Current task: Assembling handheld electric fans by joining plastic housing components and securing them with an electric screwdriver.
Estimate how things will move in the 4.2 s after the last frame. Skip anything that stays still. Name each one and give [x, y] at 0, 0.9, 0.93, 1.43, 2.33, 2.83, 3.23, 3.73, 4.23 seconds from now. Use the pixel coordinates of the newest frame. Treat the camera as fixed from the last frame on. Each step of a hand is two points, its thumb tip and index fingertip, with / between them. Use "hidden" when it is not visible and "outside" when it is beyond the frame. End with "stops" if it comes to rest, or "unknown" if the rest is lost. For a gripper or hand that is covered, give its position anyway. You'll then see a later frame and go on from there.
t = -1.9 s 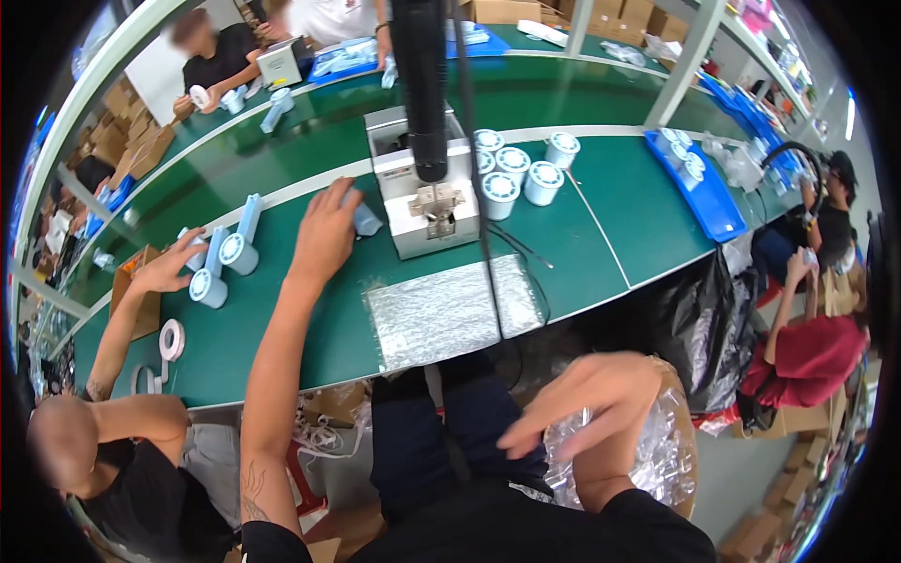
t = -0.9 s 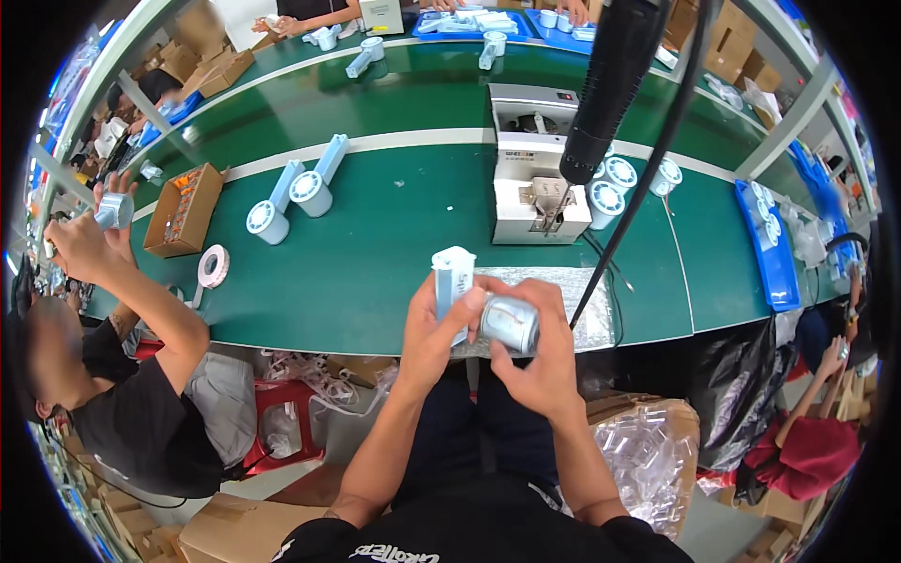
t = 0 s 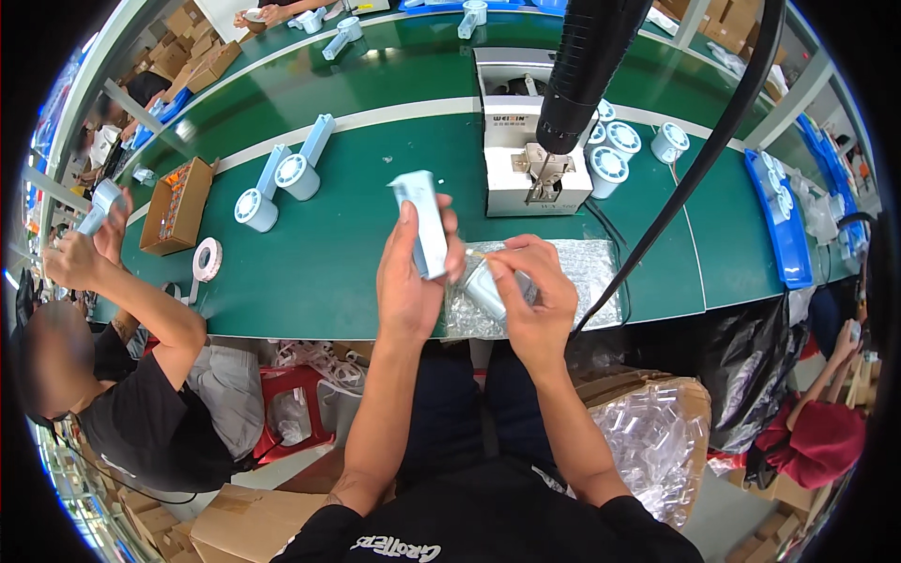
light blue fan handle housing: [421, 222] [480, 272] [485, 272] [522, 268] [553, 271] [553, 266] [549, 269] [553, 250] [542, 283]
light blue round fan head: [493, 289] [531, 283] [533, 285] [526, 290] [512, 282] [514, 281] [512, 281] [517, 270] [506, 296]
left hand: [398, 207]/[436, 201] [471, 272]/[475, 250] [474, 275]/[480, 254] [491, 271]/[525, 245] [536, 305]/[530, 240] [537, 306]/[532, 244] [540, 306]/[530, 241] [541, 299]/[528, 231] [538, 318]/[526, 255]
right hand: [491, 267]/[490, 258] [502, 282]/[509, 248] [503, 284]/[512, 244] [517, 289]/[527, 244] [546, 285]/[544, 245] [556, 287]/[548, 244] [551, 283]/[542, 246] [550, 274]/[547, 240] [548, 297]/[538, 257]

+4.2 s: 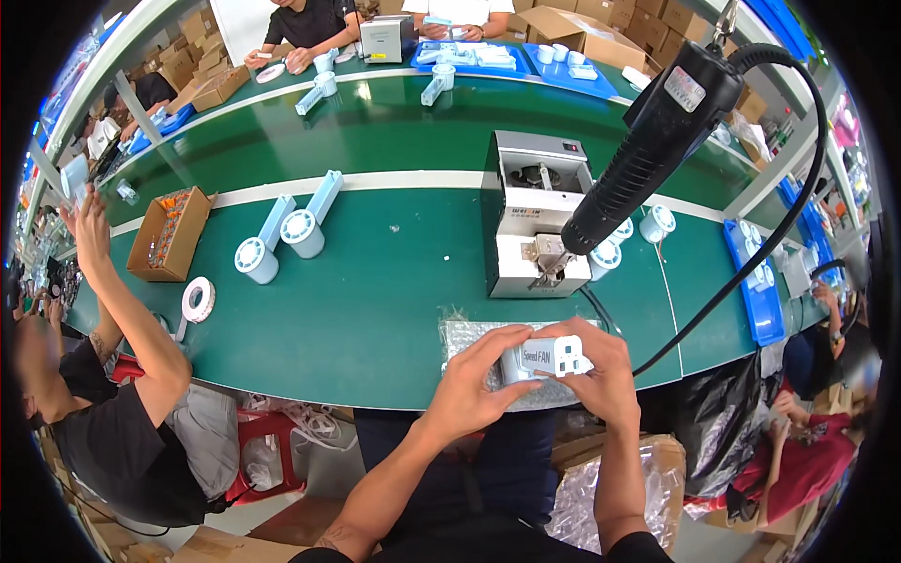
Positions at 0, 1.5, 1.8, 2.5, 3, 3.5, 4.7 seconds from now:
light blue fan handle housing: [550, 358] [494, 246] [476, 261] [481, 287] [470, 258] [479, 283] [544, 333]
light blue round fan head: [518, 369] hidden hidden [488, 334] [480, 308] [487, 324] [512, 351]
left hand: [537, 386]/[531, 330] [468, 278]/[470, 236] [453, 288]/[455, 239] [492, 338]/[488, 294] [476, 309]/[479, 261] [493, 329]/[494, 284] [526, 373]/[522, 320]
right hand: [548, 368]/[543, 332] [495, 320]/[507, 299] [495, 336]/[505, 310] [632, 470]/[605, 457] [582, 399]/[570, 398] [452, 438]/[454, 420] [536, 350]/[543, 314]

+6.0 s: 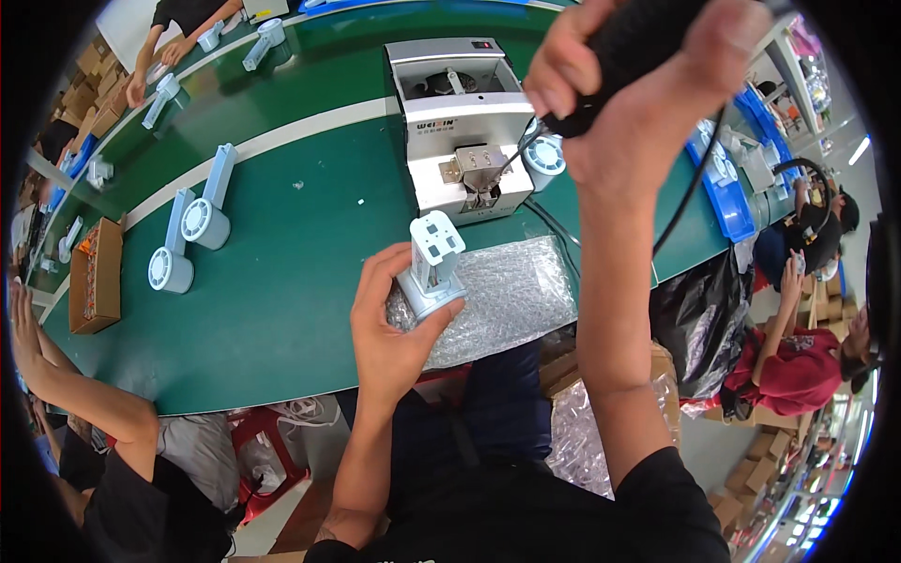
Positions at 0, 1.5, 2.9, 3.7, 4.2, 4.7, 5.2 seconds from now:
black electric screwdriver: [633, 45] [604, 145] [683, 73] [654, 77] [644, 114] hidden hidden
light blue fan handle housing: [435, 253] [454, 244] [440, 243] [433, 243] [445, 240] [449, 241] [453, 242]
right hand: [801, 82]/[631, 35] [864, 368]/[529, 114] unknown

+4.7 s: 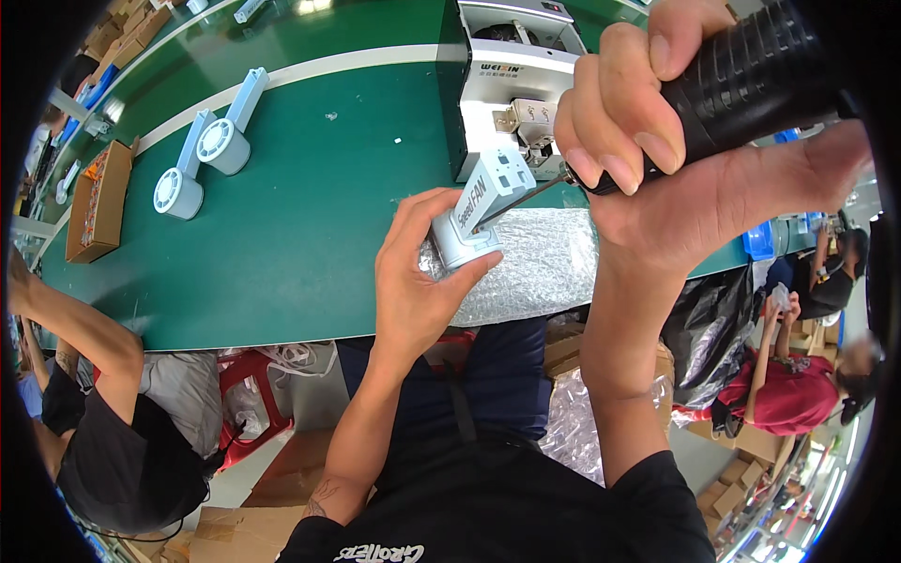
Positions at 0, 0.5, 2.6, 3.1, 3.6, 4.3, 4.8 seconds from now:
black electric screwdriver: hidden hidden [734, 62] [723, 93] [728, 91] [829, 138] [731, 50]

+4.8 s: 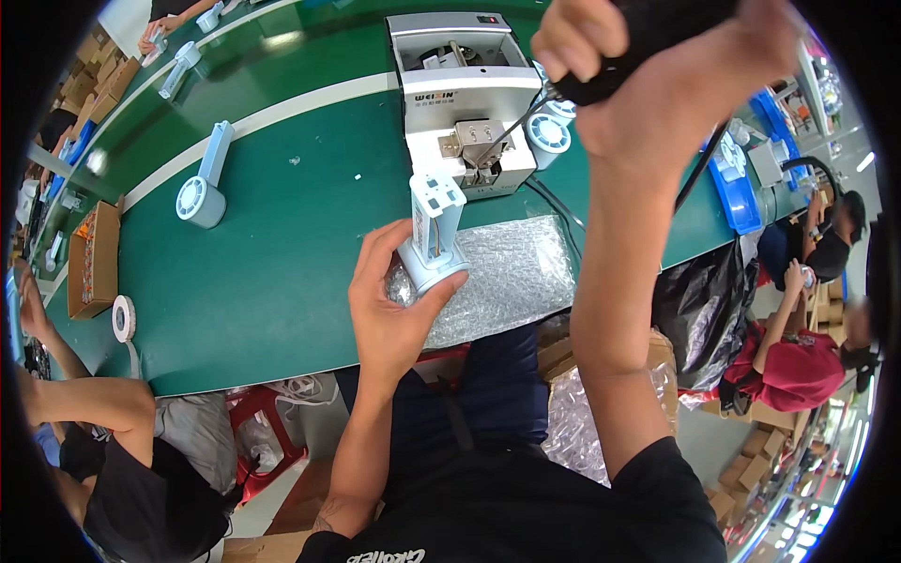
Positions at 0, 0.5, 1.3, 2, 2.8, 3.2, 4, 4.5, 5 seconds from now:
black electric screwdriver: [655, 31] [638, 41] [642, 98] [634, 87] outside stops
light blue fan handle housing: [435, 218] [440, 214] [449, 210] [444, 212] [186, 209] [179, 278] stops
light blue round fan head: [432, 265] [435, 265] [437, 265] [434, 265] [224, 256] [189, 246] stops
light blue round fan head: [619, 104] [619, 104] [619, 104] [619, 104] [619, 104] [606, 105] [494, 235] [503, 188] [517, 165]
left hand: [461, 278]/[422, 228] [461, 277]/[424, 226] [464, 277]/[428, 221] [464, 279]/[430, 222] [224, 238]/[208, 223] [212, 257]/[171, 249] [266, 279]/[246, 231] outside [360, 524]/[331, 527]

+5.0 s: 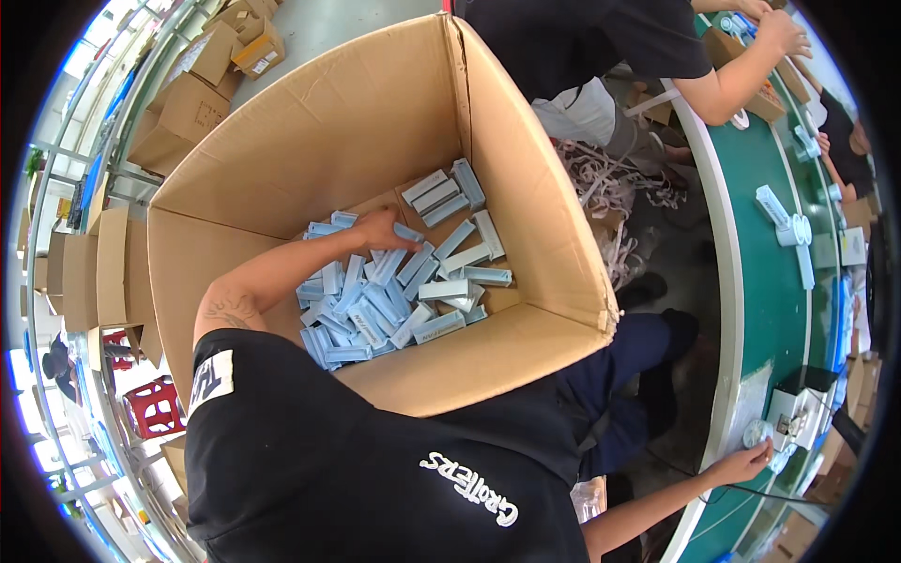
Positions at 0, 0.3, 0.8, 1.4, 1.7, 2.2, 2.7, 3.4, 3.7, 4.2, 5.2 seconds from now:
bunch of light blue fan handle housings: hidden hidden hidden [379, 298] [364, 275] outside [770, 316] stops
bunch of light blue fan handle housings: hidden hidden hidden hidden hidden hidden hidden hidden hidden [459, 209] [804, 312]
left hand: [416, 250]/[398, 209] [408, 304]/[392, 286] [421, 326]/[432, 299] [414, 309]/[414, 307] [386, 269]/[404, 274] [694, 59]/[707, 113] [802, 322]/[807, 282] [385, 260]/[400, 254] [459, 237]/[480, 232] [566, 133]/[581, 116] [795, 331]/[795, 313]
right hand: [766, 443]/[769, 437] [765, 446]/[770, 440] [762, 444]/[766, 437] [760, 444]/[766, 437] [760, 439]/[766, 432] [749, 438]/[758, 432] [748, 441]/[756, 434] [752, 429]/[756, 427] [750, 431]/[755, 431] [743, 446]/[750, 442] [760, 419]/[763, 427]

